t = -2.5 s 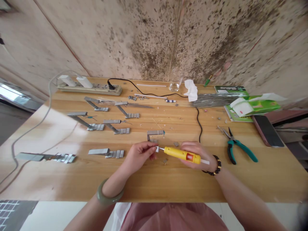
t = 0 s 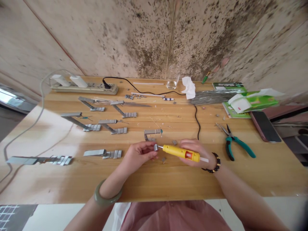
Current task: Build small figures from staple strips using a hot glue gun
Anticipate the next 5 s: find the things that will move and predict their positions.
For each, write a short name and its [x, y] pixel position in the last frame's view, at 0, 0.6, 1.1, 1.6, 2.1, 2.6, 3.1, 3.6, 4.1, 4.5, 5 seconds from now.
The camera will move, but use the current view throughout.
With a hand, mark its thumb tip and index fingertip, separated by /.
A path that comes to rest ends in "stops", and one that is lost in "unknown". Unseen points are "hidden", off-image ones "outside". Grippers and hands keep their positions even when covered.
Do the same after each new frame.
right hand: [180, 158]/[182, 156] [180, 158]/[186, 158] stops

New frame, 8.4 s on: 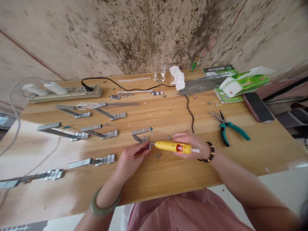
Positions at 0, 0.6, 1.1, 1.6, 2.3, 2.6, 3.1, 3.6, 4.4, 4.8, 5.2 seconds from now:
yellow hot glue gun: [173, 147] [173, 149] [173, 148] [172, 150] [173, 148] [173, 147] [172, 150] [172, 150] [180, 124] [174, 129] [174, 129]
left hand: [148, 150]/[150, 142] [148, 150]/[150, 143] [148, 150]/[150, 142] [147, 149]/[149, 141] [148, 150]/[150, 142] [149, 150]/[150, 142] [147, 150]/[149, 141] [148, 150]/[149, 141] [149, 153]/[152, 147] [149, 154]/[151, 147] [150, 155]/[151, 149]
right hand: [174, 152]/[180, 151] [175, 154]/[180, 152] [175, 152]/[180, 151] [174, 155]/[179, 153] [174, 152]/[179, 151] [174, 152]/[179, 151] [174, 155]/[179, 153] [173, 155]/[179, 153] [181, 129]/[181, 123] [175, 141]/[173, 139] [153, 157]/[151, 156]

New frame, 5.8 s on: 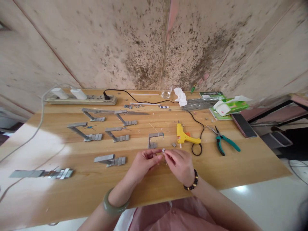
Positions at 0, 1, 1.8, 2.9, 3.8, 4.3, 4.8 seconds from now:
small silver staple block: [164, 151] [165, 159] [164, 159] [158, 155] [159, 144] stops
left hand: [163, 156]/[163, 153] [165, 162]/[166, 156] [164, 161]/[166, 157] [155, 152]/[149, 157] [148, 149]/[149, 143] stops
right hand: [166, 155]/[163, 154] [166, 157]/[166, 161] [170, 161]/[163, 160] [160, 158]/[161, 159] [161, 148]/[161, 150] stops

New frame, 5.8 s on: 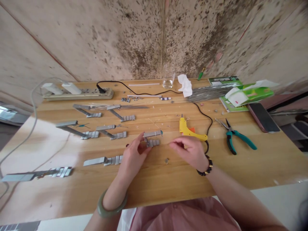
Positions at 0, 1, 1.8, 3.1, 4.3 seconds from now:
left hand: [149, 147]/[146, 140] [158, 158]/[158, 161] [161, 158]/[166, 158] [163, 160]/[166, 159] [162, 160]/[166, 162]
right hand: [171, 143]/[172, 147] [170, 149]/[167, 147] [169, 149]/[164, 143] [168, 151]/[168, 152] [167, 153]/[166, 153]

